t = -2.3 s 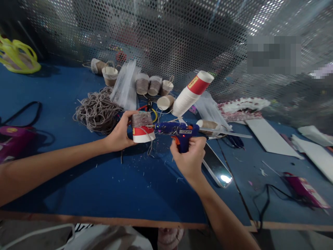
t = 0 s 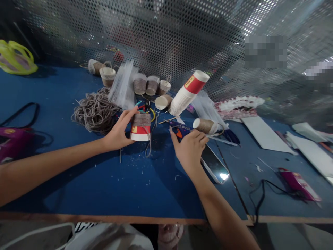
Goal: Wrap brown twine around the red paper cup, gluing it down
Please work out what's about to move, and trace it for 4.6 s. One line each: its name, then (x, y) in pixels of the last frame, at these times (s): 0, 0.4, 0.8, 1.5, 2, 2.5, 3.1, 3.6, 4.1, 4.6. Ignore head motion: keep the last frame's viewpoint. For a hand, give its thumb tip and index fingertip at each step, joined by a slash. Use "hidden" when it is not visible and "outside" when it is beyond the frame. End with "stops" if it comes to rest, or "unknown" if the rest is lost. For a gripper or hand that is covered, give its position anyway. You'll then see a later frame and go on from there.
red and white paper cup partly wrapped in brown twine: (141, 127) (141, 128) (141, 129) (141, 131) (142, 132) (142, 132) (143, 132) (143, 133) stops
left hand: (140, 137)/(139, 105) (140, 138)/(141, 111) (141, 142)/(141, 114) (139, 143)/(141, 116) (139, 146)/(140, 118) (138, 146)/(141, 118) (141, 150)/(143, 118) (141, 150)/(144, 119) stops
right hand: (170, 129)/(187, 131) (161, 156)/(158, 151) (159, 154)/(156, 150) (181, 141)/(177, 144) (170, 155)/(161, 148) (191, 138)/(183, 142) (181, 153)/(169, 153) (174, 150)/(162, 154) (183, 132)/(176, 142) (181, 145)/(166, 149)

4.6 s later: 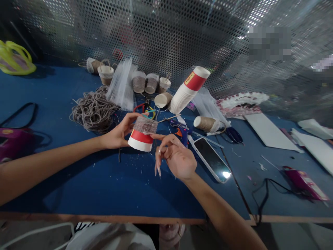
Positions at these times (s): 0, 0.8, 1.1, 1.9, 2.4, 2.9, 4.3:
red and white paper cup partly wrapped in brown twine: (143, 133) (143, 134) (143, 133) (144, 141) (142, 127) (142, 130) (139, 122)
left hand: (140, 149)/(144, 118) (139, 148)/(144, 119) (140, 148)/(143, 119) (140, 157)/(147, 121) (140, 144)/(134, 112) (141, 144)/(135, 114) (141, 141)/(132, 110)
right hand: (180, 143)/(165, 147) (177, 141)/(164, 147) (185, 133)/(179, 139) (149, 158)/(164, 129) (160, 139)/(178, 122) (173, 133)/(187, 135) (168, 136)/(177, 136)

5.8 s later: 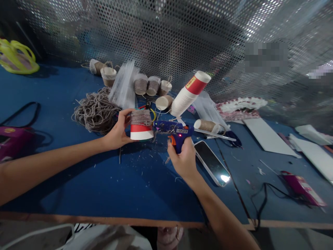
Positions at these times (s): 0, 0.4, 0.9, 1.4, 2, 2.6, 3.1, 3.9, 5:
red and white paper cup partly wrapped in brown twine: (141, 124) (141, 124) (140, 123) (139, 123) (142, 124) (142, 130) (143, 133) (143, 133) (143, 140)
blue hot glue gun: (178, 130) (179, 130) (181, 129) (182, 128) (187, 129) (184, 134) stops
left hand: (142, 143)/(136, 112) (142, 142)/(134, 112) (141, 141)/(133, 111) (141, 140)/(131, 111) (141, 141)/(138, 110) (141, 144)/(142, 115) (141, 148)/(144, 118) (140, 149)/(142, 118) (141, 158)/(145, 123)
right hand: (169, 141)/(174, 137) (170, 141)/(176, 138) (172, 140)/(176, 137) (172, 139)/(179, 139) (172, 129)/(183, 133) (174, 151)/(177, 144) (164, 155)/(165, 151) (174, 151)/(169, 152) (149, 159)/(165, 133)

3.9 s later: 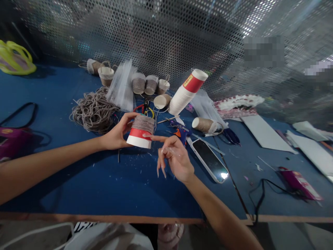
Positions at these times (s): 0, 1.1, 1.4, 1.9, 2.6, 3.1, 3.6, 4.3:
red and white paper cup partly wrapped in brown twine: (142, 132) (141, 139) (144, 138) (141, 125) (141, 127) (138, 124) (140, 126) (140, 126)
blue hot glue gun: (181, 131) (181, 131) (181, 131) (181, 129) (184, 128) (188, 124) (178, 128) (176, 129)
left hand: (138, 147)/(140, 117) (139, 157)/(143, 121) (141, 153)/(146, 118) (141, 141)/(138, 112) (140, 144)/(137, 111) (139, 139)/(134, 110) (140, 142)/(136, 111) (140, 141)/(137, 110)
right hand: (171, 148)/(167, 149) (147, 157)/(163, 131) (149, 152)/(162, 129) (175, 127)/(194, 131) (180, 131)/(182, 140) (173, 129)/(186, 131) (166, 138)/(181, 138) (167, 139)/(182, 140)

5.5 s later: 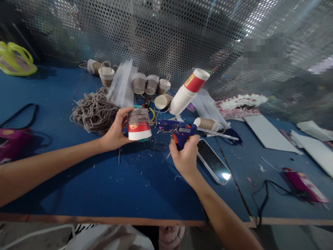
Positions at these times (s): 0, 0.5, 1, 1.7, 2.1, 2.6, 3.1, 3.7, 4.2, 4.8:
red and white paper cup partly wrapped in brown twine: (139, 124) (139, 124) (139, 124) (142, 130) (143, 137) (141, 135) (141, 135) (142, 136) (140, 134) (139, 131)
left hand: (141, 142)/(134, 109) (141, 142)/(133, 109) (140, 143)/(132, 109) (141, 147)/(142, 113) (140, 150)/(148, 121) (138, 150)/(145, 119) (140, 147)/(147, 119) (141, 146)/(148, 121) (138, 148)/(143, 118) (138, 144)/(140, 113)
right hand: (172, 139)/(185, 140) (173, 138)/(186, 139) (171, 133)/(187, 134) (170, 147)/(170, 142) (157, 158)/(158, 153) (174, 147)/(170, 151) (173, 151)/(171, 146) (158, 153)/(157, 153) (171, 152)/(166, 149) (159, 155)/(161, 160)

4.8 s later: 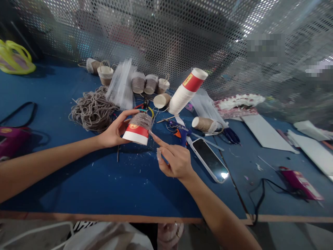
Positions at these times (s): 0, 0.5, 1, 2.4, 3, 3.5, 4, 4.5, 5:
red and white paper cup partly wrapped in brown twine: (138, 129) (139, 130) (141, 136) (141, 135) (141, 130) (137, 127) (134, 121) (132, 123) (136, 123)
blue hot glue gun: (181, 131) (181, 131) (181, 131) (181, 131) (181, 131) (181, 131) (181, 131) (180, 130) (187, 125)
left hand: (136, 142)/(139, 112) (137, 146)/(140, 114) (136, 152)/(140, 119) (136, 157)/(139, 120) (139, 147)/(140, 115) (140, 143)/(132, 115) (139, 137)/(124, 108) (138, 141)/(119, 109) (138, 138)/(129, 109)
right hand: (158, 153)/(159, 158) (167, 161)/(165, 160) (165, 154)/(160, 154) (148, 152)/(163, 128) (149, 149)/(157, 137) (164, 146)/(172, 136) (172, 136)/(176, 135) (171, 132)/(187, 135) (179, 130)/(186, 133)

